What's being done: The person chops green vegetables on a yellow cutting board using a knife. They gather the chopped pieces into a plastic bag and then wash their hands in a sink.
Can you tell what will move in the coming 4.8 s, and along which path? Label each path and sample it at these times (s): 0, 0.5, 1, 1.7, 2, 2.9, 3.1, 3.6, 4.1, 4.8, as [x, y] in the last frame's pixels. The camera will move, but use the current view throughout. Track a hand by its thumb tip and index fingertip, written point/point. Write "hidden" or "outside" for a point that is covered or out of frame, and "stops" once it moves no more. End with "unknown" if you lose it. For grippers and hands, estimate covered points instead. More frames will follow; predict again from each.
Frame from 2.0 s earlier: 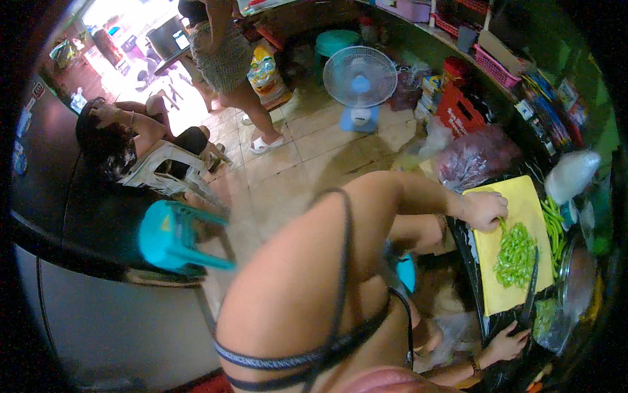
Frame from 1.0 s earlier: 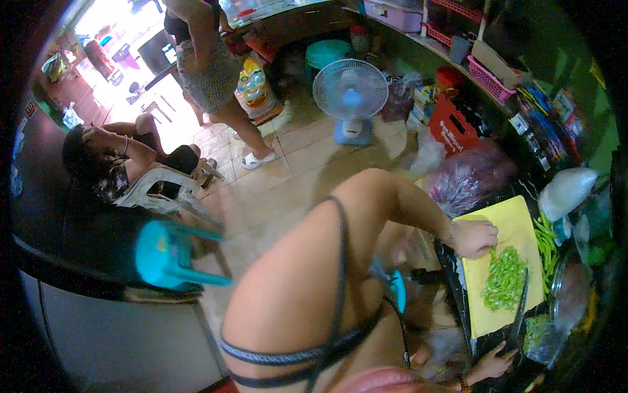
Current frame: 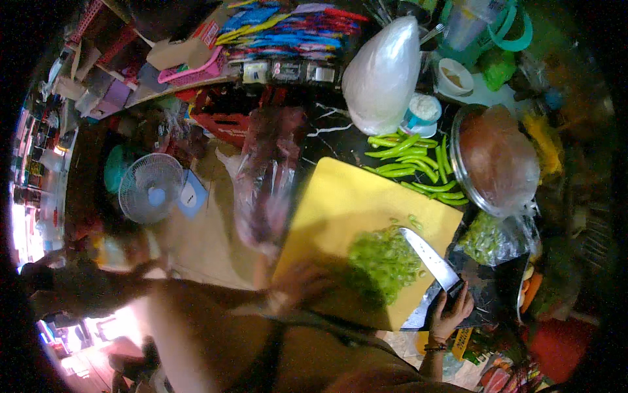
kitchen knife with black handle: [437, 265] [440, 255] [448, 235] [446, 227] [447, 218] [416, 261] [395, 265] [423, 286] [404, 280] [377, 274]
single green chili pepper: [338, 264] [340, 258] [343, 251] [340, 247] [338, 253] hidden hidden hidden [303, 262] [343, 281]
left hand: [312, 294]/[329, 284] [329, 278]/[333, 266] [333, 256]/[337, 246] [331, 253]/[333, 246] [330, 258]/[331, 250] [347, 302]/[357, 301] [389, 323]/[400, 318] [383, 294]/[388, 288] [297, 265]/[297, 257] [331, 280]/[332, 277]
right hand: [444, 293]/[466, 280] [446, 282]/[469, 269] [452, 266]/[475, 253] [444, 240]/[468, 226] [459, 251]/[479, 241] [432, 291]/[453, 288] [416, 301]/[437, 295] [430, 313]/[453, 310] [408, 329]/[416, 319] [395, 308]/[405, 301]

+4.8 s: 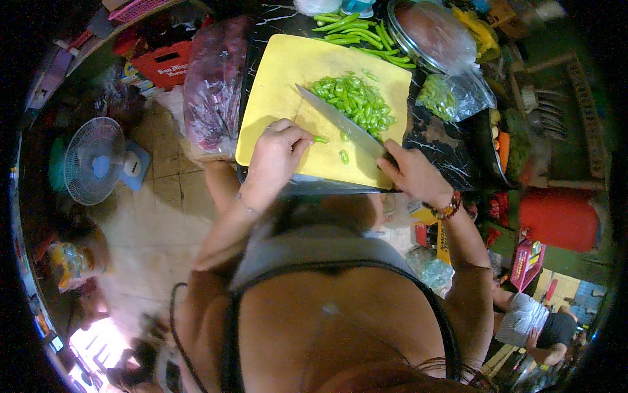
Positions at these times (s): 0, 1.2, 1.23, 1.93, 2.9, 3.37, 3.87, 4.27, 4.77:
kitchen knife with black handle: [351, 130] [340, 101] [335, 101] [346, 96] [332, 102] [408, 72] [344, 129] [341, 148] [358, 165]
single green chili pepper: [319, 140] hidden hidden hidden [308, 134] [306, 138] [320, 136] [315, 136] [299, 130]
left hand: [306, 142]/[306, 137] [324, 139]/[318, 135] [324, 138]/[317, 134] [322, 135]/[315, 132] [319, 140]/[315, 128] [303, 143]/[301, 135] [307, 137]/[302, 131] [310, 141]/[308, 135] [292, 134]/[293, 122]
right hand: [380, 162]/[388, 156] [355, 138]/[355, 126] [351, 140]/[352, 127] [349, 136]/[351, 117] [346, 142]/[346, 129] [399, 123]/[399, 118] [367, 169]/[379, 164] [371, 185]/[377, 173] [387, 200]/[393, 190]

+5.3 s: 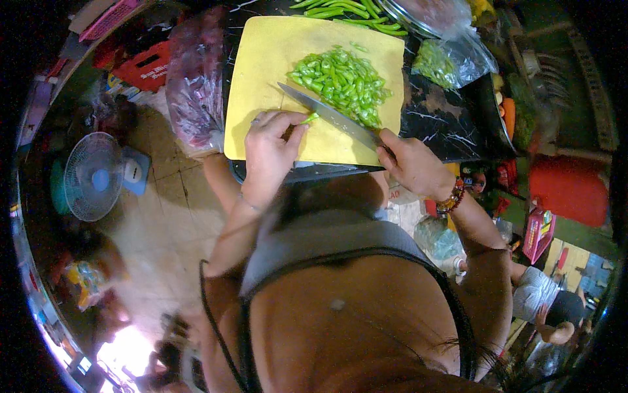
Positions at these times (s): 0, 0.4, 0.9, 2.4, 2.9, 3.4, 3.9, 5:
kitchen knife with black handle: [341, 122] [344, 126] [341, 129] [329, 120] [337, 130] [333, 125] [326, 114] [320, 135]
left hand: [303, 127]/[301, 119] [303, 124]/[302, 121] [303, 125]/[303, 123] [302, 125]/[298, 122] [304, 124]/[298, 122] [306, 127]/[297, 123] [297, 127]/[295, 124] [296, 133]/[287, 132]
right hand: [380, 153]/[383, 143] [384, 160]/[387, 148] [385, 164]/[387, 149] [365, 148]/[369, 139] [381, 165]/[382, 153] [375, 157]/[379, 146] [351, 136]/[359, 131] [363, 166]/[367, 156]

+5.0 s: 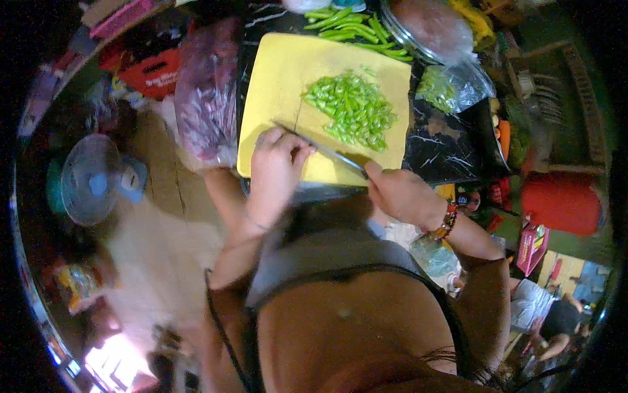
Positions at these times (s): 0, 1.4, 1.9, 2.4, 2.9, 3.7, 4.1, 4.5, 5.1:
kitchen knife with black handle: [332, 154] [401, 108] [425, 94] [443, 32] [389, 62] [405, 80] [405, 80] [405, 80] hidden
clear plastic bag of sliced chilies: [453, 86] [453, 86] [453, 86] [453, 86] [453, 86] [440, 82] [444, 80] [445, 42] [397, 61]
left hand: [308, 151]/[300, 150] [394, 169]/[415, 128] [355, 129]/[339, 79] [369, 136]/[340, 71] [354, 141]/[344, 72] [355, 122]/[344, 75] [368, 132]/[354, 77] [370, 123]/[358, 78] [402, 48]/[390, 56]
right hand: [371, 186]/[375, 176] [415, 153]/[427, 139] [439, 126]/[459, 109] [439, 45]/[424, 50] [399, 85]/[398, 70] [486, 77]/[494, 77] [473, 64]/[477, 65] [477, 18]/[469, 21] [427, 50]/[417, 47]

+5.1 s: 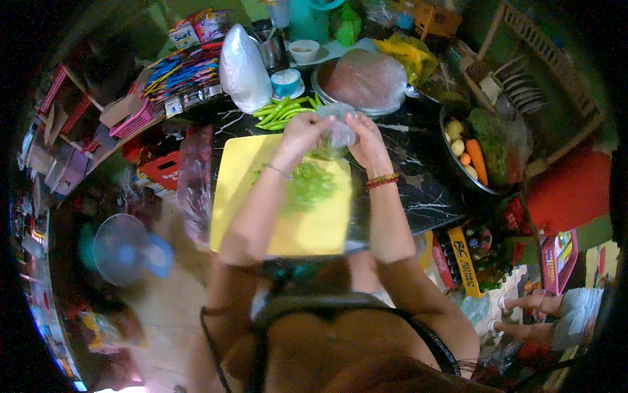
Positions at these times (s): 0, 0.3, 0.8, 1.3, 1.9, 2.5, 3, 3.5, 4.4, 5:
clear plastic bag of sliced chilies: [334, 133] [328, 119] [310, 125] [312, 122] [311, 131] [326, 130] [325, 129] [325, 124] [316, 124] [315, 126]
pile of chopped green chilies: [307, 184] [307, 184] [307, 184] [307, 184] [306, 185] [306, 185] [306, 185] [306, 185] [276, 192] [290, 193]
left hand: [330, 119]/[326, 131] [307, 90]/[311, 88] [290, 110]/[289, 121] [305, 185]/[296, 150] [298, 200]/[304, 176] [334, 108]/[333, 104] [317, 124]/[318, 116] [305, 124]/[313, 119] [279, 225]/[263, 173] [295, 210]/[297, 195]
right hand: [350, 112]/[343, 113] [367, 114]/[358, 106] [344, 115]/[333, 124] [347, 115]/[335, 113] [336, 119]/[325, 118] [343, 112]/[329, 110] stops

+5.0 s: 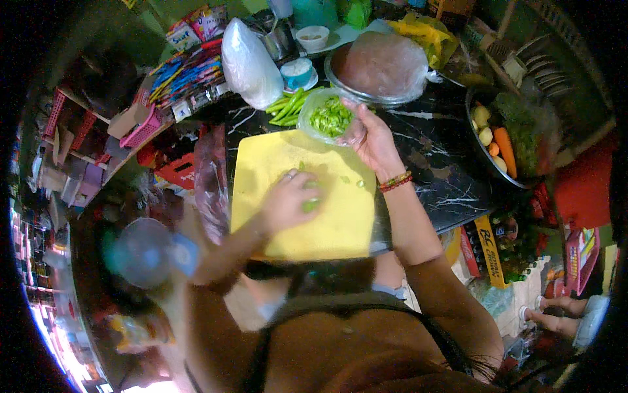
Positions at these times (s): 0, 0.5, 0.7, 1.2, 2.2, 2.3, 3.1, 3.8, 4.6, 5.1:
clear plastic bag of sliced chilies: [330, 118] [342, 127] [350, 120] [341, 124] [327, 120] [327, 120] [328, 120] [345, 124] [333, 118] [334, 114]
pile of chopped green chilies: [309, 193] [335, 117] [349, 107] [343, 117] [334, 121] [334, 121] [334, 121] [347, 120] [337, 119] [338, 115]
left hand: [316, 208]/[317, 193] [336, 126]/[338, 108] [352, 118]/[352, 94] [331, 112]/[336, 111] [310, 227]/[290, 184] [311, 227]/[290, 182] [293, 183]/[292, 178] [337, 104]/[337, 101] [289, 227]/[254, 191] [321, 188]/[300, 160]
right hand: [364, 105]/[341, 102] [355, 106]/[339, 104] [364, 102]/[349, 97] [361, 100]/[344, 97] [356, 106]/[340, 104] [356, 106]/[339, 104] [357, 106]/[341, 105] [357, 104]/[344, 97] [364, 103]/[348, 97] [366, 98]/[351, 93]

